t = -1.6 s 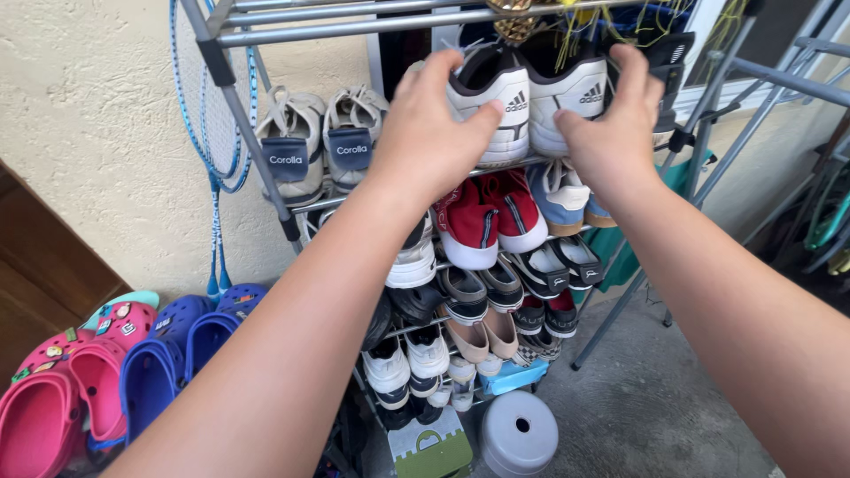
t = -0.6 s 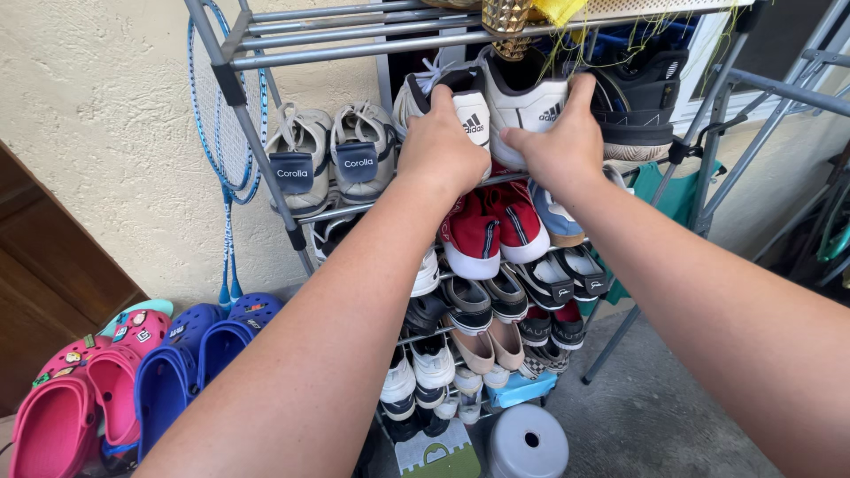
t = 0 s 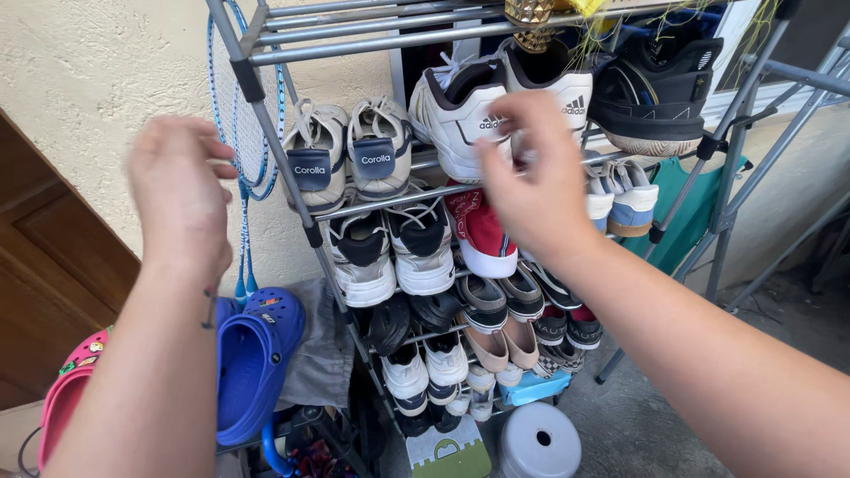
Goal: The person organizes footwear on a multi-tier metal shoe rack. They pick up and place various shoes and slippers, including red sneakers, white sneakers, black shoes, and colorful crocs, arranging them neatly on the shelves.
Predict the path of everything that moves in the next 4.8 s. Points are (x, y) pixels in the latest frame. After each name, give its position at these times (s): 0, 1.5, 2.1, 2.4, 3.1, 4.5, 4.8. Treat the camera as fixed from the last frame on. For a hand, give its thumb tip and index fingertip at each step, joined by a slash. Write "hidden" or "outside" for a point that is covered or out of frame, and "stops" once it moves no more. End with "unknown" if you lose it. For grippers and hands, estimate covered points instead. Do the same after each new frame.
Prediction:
white Adidas sneaker: (462, 119) (462, 119) (462, 119) (462, 119) (469, 95) (455, 108) (461, 107)
white Adidas sneaker: (551, 90) (551, 90) (551, 90) (551, 90) (553, 87) (543, 105) (543, 105)
beige Corolla sneaker: (313, 159) (318, 172) (323, 166) (332, 170) stops
left hand: (207, 121)/(227, 126) (284, 162)/(300, 165) (287, 154)/(297, 151) (293, 101)/(294, 120) (525, 142)/(465, 67) (507, 167)/(472, 107) (509, 174)/(478, 115)
right hand: (482, 149)/(496, 107) (371, 181)/(390, 138) (372, 181)/(386, 121) (425, 144)/(429, 101) (524, 140)/(598, 59) (643, 113)/(707, 83) (629, 112)/(673, 82)

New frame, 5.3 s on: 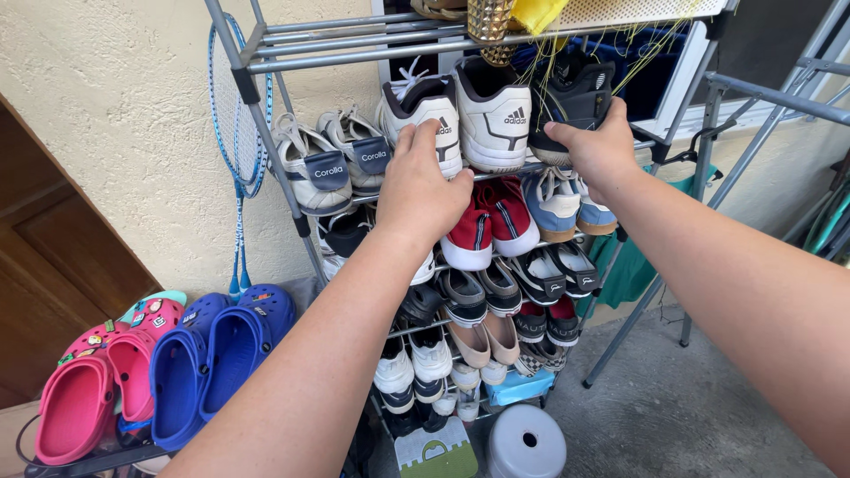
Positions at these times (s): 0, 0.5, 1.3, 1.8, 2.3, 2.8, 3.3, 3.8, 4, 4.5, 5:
white Adidas sneaker: (422, 117) (434, 131) stops
black basketball sneaker: (571, 106) (592, 118) stops
black basketball sneaker: hidden hidden hidden hidden hidden outside hidden outside outside (741, 289) (760, 177)
left hand: (467, 175)/(431, 121) (474, 261)/(446, 211) (489, 475)/(493, 475) outside unknown
right hand: (551, 129)/(587, 105) (573, 199)/(627, 148) outside outside unknown

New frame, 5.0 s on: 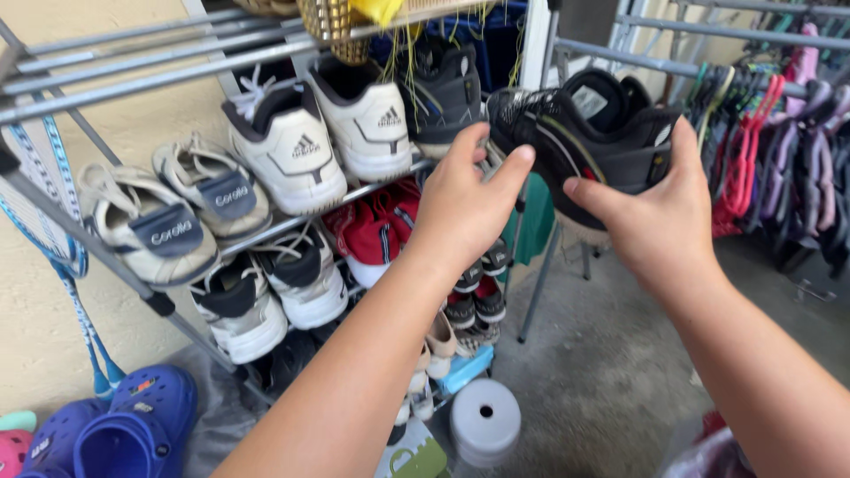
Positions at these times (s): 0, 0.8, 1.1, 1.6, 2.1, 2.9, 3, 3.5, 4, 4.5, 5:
white Adidas sneaker: (286, 149) (286, 149) (286, 149) (286, 149) (286, 149) (286, 149) (286, 149) (286, 149) (264, 147) (277, 150) (276, 151)
white Adidas sneaker: (363, 119) (363, 119) (363, 119) (363, 119) (363, 119) (363, 119) (363, 119) (363, 119) (341, 124) (350, 125) (352, 122)
beige Corolla sneaker: (153, 226) (153, 226) (153, 226) (153, 226) (153, 226) (115, 225) (103, 221) (93, 221) (116, 241) stops
beige Corolla sneaker: (215, 186) (215, 186) (215, 186) (215, 186) (215, 186) (192, 202) (187, 201) (183, 196) (189, 204) stops
black basketball sneaker: (591, 139) (543, 83) (508, 80) (491, 78) (496, 87) stops
left hand: (528, 153)/(481, 125) (467, 99)/(434, 65) (463, 94)/(434, 57) (463, 98)/(436, 61) (448, 152)/(434, 98) (183, 252)/(154, 222) (171, 253)/(151, 226) (180, 259)/(134, 206) (294, 183)/(216, 119) (310, 164)/(263, 126) (313, 160)/(253, 106)
right hand: (568, 181)/(636, 116) (527, 119)/(585, 50) (488, 105)/(543, 34) (478, 84)/(511, 34) (493, 110)/(522, 53) (218, 239)/(183, 197) (216, 237)/(180, 191) (214, 244)/(173, 187) (350, 154)/(343, 91) (367, 151)/(354, 100) (382, 158)/(369, 83)

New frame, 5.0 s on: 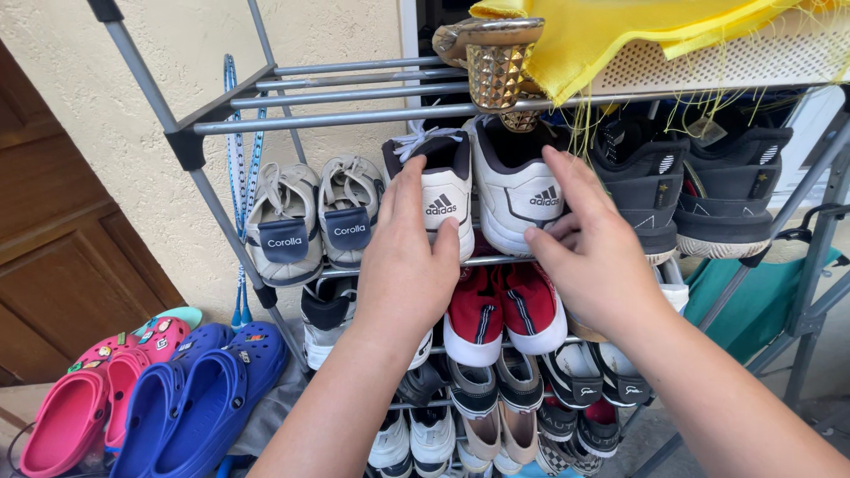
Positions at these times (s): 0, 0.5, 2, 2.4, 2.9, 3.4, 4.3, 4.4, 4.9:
beige Corolla sneaker: (283, 226) (283, 226) (283, 226) (283, 226) (283, 226) (264, 194) (262, 198) (258, 196) (272, 220)
beige Corolla sneaker: (349, 212) (349, 212) (349, 212) (349, 212) (349, 212) (349, 212) (324, 200) (325, 195) (340, 208)
left hand: (452, 217)/(417, 149) (654, 203)/(636, 122) (638, 205)/(621, 155) (634, 203)/(622, 148) (447, 215)/(449, 175) (299, 240)/(303, 210) (313, 255)/(302, 201) (318, 261)/(297, 202) (467, 252)/(435, 190)
right hand: (530, 234)/(550, 151) (720, 174)/(751, 123) (722, 180)/(744, 133) (721, 179)/(753, 118) (516, 204)/(529, 155) (388, 204)/(396, 153) (322, 259)/(318, 198) (332, 270)/(324, 207) (516, 245)/(510, 203)

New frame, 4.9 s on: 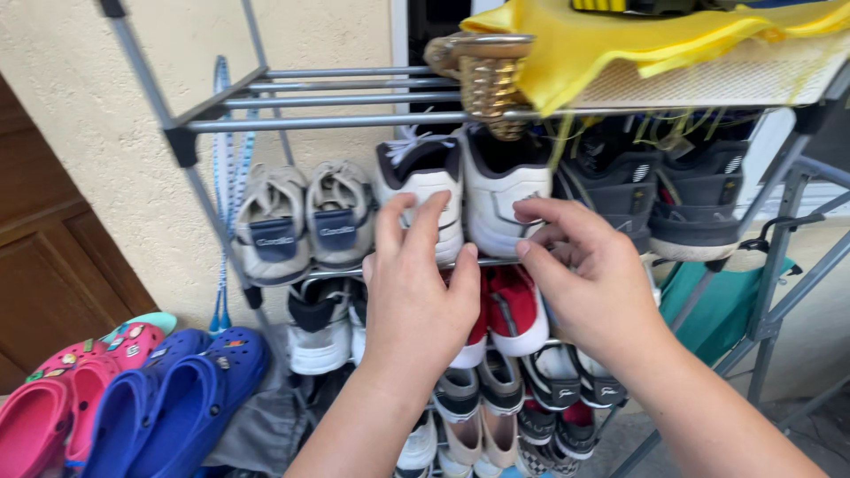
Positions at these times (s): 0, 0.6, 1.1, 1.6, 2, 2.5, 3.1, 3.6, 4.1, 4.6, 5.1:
red sneaker with white sole: (470, 332) (470, 332) (470, 332) (470, 332) (470, 332) (470, 332) (470, 332) (470, 332) (470, 332) (461, 308) (462, 300)
left hand: (471, 255)/(442, 196) (479, 207)/(447, 151) (458, 209)/(445, 166) (508, 202)/(491, 147) (646, 203)/(611, 126) (651, 200)/(615, 152) (623, 273)/(616, 215) (585, 321)/(567, 286) (592, 338)/(577, 293) (478, 336)/(458, 283) (483, 335)/(461, 295)
right hand: (517, 250)/(511, 211) (545, 243)/(541, 170) (511, 203)/(511, 165) (559, 207)/(566, 155) (669, 194)/(679, 148) (690, 208)/(749, 138) (686, 259)/(717, 214) (621, 323)/(619, 284) (622, 319)/(624, 283) (502, 349)/(508, 277) (499, 329)/(526, 284)

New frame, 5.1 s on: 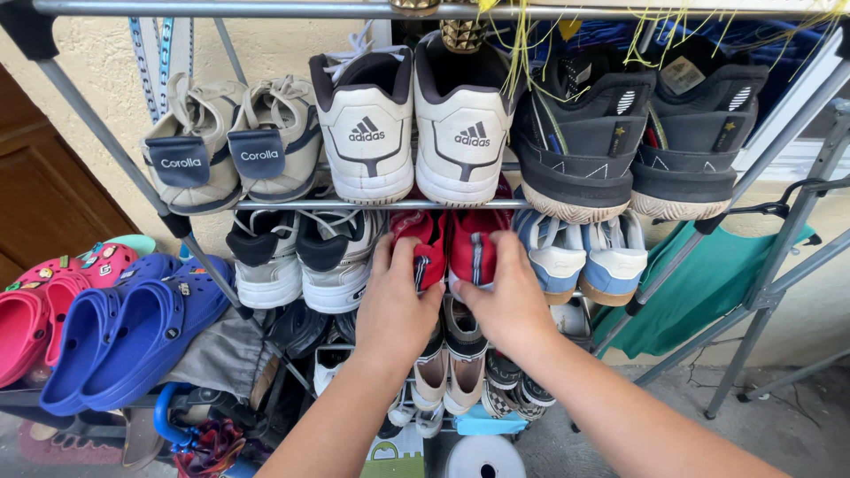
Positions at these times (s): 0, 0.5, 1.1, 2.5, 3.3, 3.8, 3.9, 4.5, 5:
red sneaker with white sole: (475, 248) (476, 248) (480, 250) (484, 247) (488, 251) (494, 260) stops
left hand: (439, 289)/(418, 245) (435, 286)/(414, 248) (444, 287)/(415, 249) (453, 299)/(411, 256) (460, 285)/(418, 238) (322, 271)/(312, 244) (280, 263)/(268, 227) (275, 258)/(274, 235) (321, 334)/(315, 303)
right hand: (457, 284)/(494, 237) (465, 288)/(500, 245) (462, 287)/(497, 241) (467, 286)/(503, 242) (476, 292)/(509, 242) (370, 296)/(371, 250) (338, 291)/(338, 243) (332, 271)/(332, 235) (409, 371)/(405, 336)

